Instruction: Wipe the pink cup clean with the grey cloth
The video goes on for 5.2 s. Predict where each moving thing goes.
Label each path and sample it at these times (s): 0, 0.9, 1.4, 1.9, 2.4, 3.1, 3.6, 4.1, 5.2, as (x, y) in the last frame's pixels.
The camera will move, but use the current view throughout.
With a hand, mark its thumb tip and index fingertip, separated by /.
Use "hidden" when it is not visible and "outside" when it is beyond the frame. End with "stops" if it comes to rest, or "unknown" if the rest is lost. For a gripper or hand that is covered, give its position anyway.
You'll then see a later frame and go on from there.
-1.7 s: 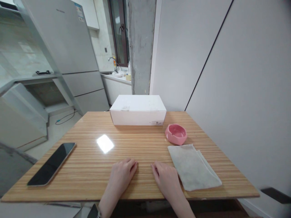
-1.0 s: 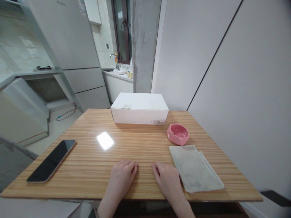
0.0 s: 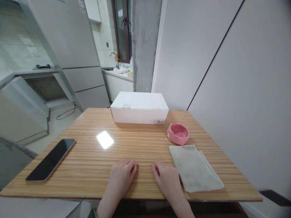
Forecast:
pink cup: (178, 134) (178, 134) (178, 134) (179, 134) (162, 132) (111, 126) stops
grey cloth: (195, 169) (195, 169) (195, 169) (195, 169) (195, 169) (195, 169) (195, 168) (191, 168) (96, 167)
left hand: (135, 164)/(134, 171) (135, 164)/(134, 171) (145, 160)/(143, 163) (183, 146)/(171, 121) (167, 140)/(159, 121) (115, 131)/(106, 120) (115, 130)/(105, 121) (140, 146)/(139, 138) (84, 171)/(86, 155)
right hand: (155, 164)/(156, 171) (154, 164)/(155, 171) (154, 165)/(156, 172) (157, 164)/(157, 174) (156, 164)/(157, 174) (163, 170)/(163, 177) (184, 190)/(189, 182) (183, 181)/(181, 175) (177, 182)/(175, 173)

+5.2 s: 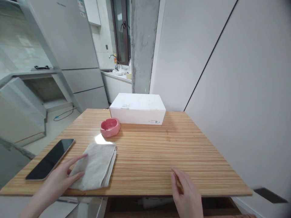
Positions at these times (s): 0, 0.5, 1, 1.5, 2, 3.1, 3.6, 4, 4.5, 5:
pink cup: (110, 128) (110, 128) (110, 128) (110, 128) (110, 128) (110, 128) (110, 128) (110, 128) (115, 126) (126, 128)
left hand: (83, 169)/(85, 155) (130, 162)/(131, 165) (136, 164)/(136, 169) (136, 164)/(136, 170) (137, 163)/(136, 169) (147, 176)/(149, 180) unknown
right hand: (172, 178)/(171, 170) (156, 162)/(156, 169) (149, 165)/(149, 172) stops

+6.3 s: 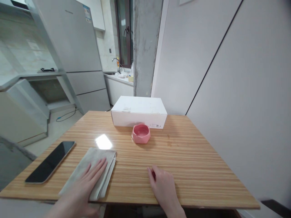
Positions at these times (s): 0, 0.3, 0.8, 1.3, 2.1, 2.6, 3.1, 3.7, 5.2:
pink cup: (141, 134) (141, 134) (141, 134) (142, 133) (151, 140) (146, 143) (141, 146) (142, 145) (144, 143)
grey cloth: (90, 173) (111, 171) (157, 172) (175, 143) (162, 125) (149, 140) (148, 142) (150, 142) (153, 142)
left hand: (97, 205)/(107, 162) (118, 187)/(124, 168) (173, 204)/(176, 172) (147, 140)/(140, 126) (143, 133)/(148, 133) (139, 132)/(142, 137) (141, 132)/(145, 139) (141, 133)/(147, 136) (143, 134)/(147, 136)
right hand: (151, 168)/(151, 177) (149, 168)/(149, 181) (165, 160)/(156, 166) (178, 139)/(176, 136) (163, 133)/(161, 131) (146, 161)/(139, 146) (144, 162)/(137, 152) (143, 154)/(140, 150) (146, 154)/(144, 152)

